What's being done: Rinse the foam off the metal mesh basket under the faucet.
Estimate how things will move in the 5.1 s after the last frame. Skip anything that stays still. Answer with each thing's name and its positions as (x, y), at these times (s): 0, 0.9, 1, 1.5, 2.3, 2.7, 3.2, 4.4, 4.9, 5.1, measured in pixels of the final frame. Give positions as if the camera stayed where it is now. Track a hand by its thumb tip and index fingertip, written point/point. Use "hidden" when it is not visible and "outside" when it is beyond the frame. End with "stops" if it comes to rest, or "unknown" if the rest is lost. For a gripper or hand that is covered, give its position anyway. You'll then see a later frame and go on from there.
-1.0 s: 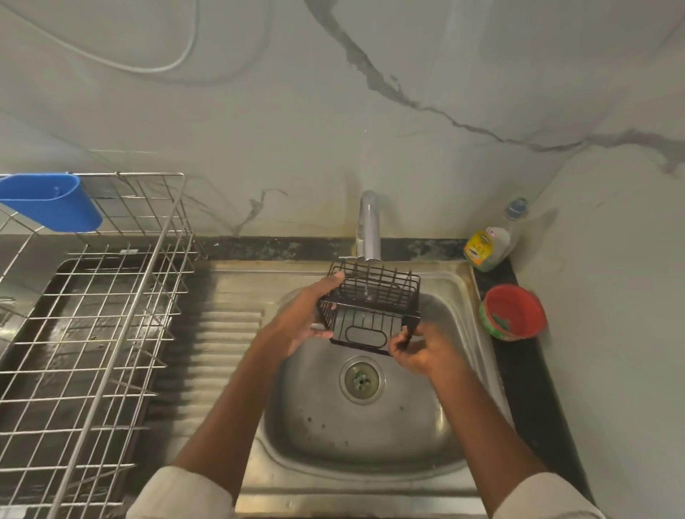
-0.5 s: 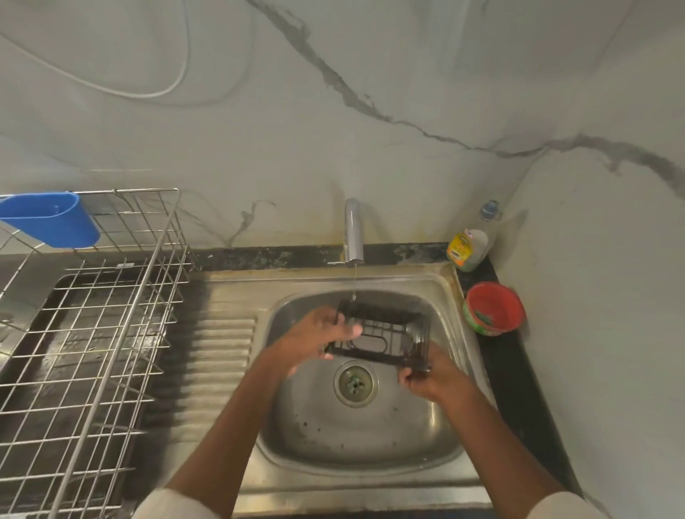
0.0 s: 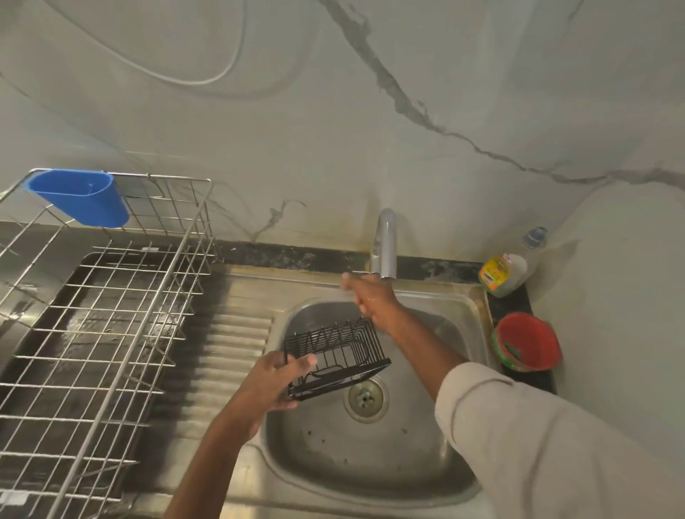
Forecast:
black wire mesh basket: (335, 356) (393, 335) (385, 336) (411, 343) (388, 375) (395, 380) (392, 367) (354, 407) (349, 422) (310, 434)
chrome faucet handle: (363, 272) (363, 272) (363, 272) (374, 261) stops
left hand: (320, 358)/(301, 359) (365, 270)/(371, 294) (354, 261)/(364, 285) (371, 256)/(377, 262) (306, 345)/(324, 346) (310, 323)/(318, 319) (331, 338)/(308, 302) (318, 382)/(306, 359) (286, 433)/(252, 408) (196, 495)/(171, 413)
right hand: (348, 279)/(346, 290) (394, 329)/(417, 301) (384, 330)/(411, 306) (434, 362)/(456, 329) (466, 405)/(475, 348) (478, 351)/(480, 326) (476, 355)/(484, 333) (436, 400)/(443, 393) (387, 466)/(429, 423) (375, 440)/(394, 401)

